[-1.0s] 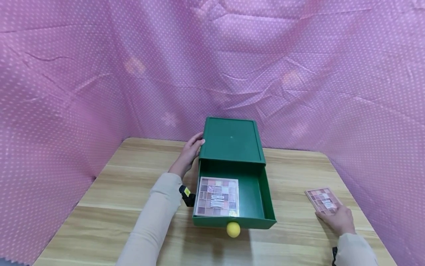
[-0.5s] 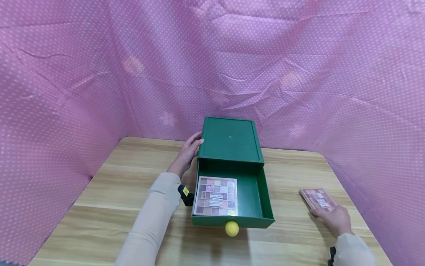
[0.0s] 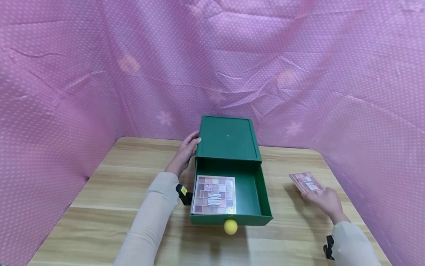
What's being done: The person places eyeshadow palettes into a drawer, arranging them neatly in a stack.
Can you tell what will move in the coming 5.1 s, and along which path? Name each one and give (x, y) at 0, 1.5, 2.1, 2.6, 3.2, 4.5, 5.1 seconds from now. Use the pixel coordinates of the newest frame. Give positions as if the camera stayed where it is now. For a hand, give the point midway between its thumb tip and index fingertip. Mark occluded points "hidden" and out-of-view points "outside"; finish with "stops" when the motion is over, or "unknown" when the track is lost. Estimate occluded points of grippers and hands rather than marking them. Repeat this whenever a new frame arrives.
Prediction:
pink eyeshadow palette: (307, 184) (285, 143) (254, 152) (233, 173) (221, 188) (216, 191) (218, 192)
right hand: (309, 194) (289, 152) (263, 159) (244, 175) (231, 186) (226, 182) (231, 197)

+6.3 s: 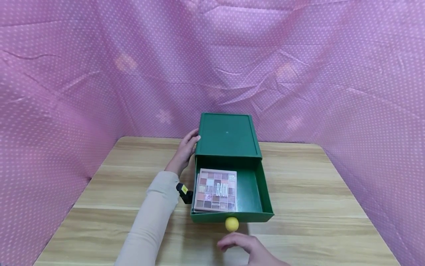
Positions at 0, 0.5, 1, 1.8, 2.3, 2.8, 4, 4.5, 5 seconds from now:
pink eyeshadow palette: (216, 190) (216, 190) (216, 190) (216, 188) (216, 179) (216, 171) hidden hidden hidden
green drawer with yellow knob: (231, 195) (231, 195) (231, 195) (231, 193) (231, 187) (230, 181) (228, 169) (228, 166) (226, 162)
right hand: (218, 253) (215, 241) (220, 231) (223, 221) (222, 212) (223, 200) (221, 177) (221, 171) (220, 168)

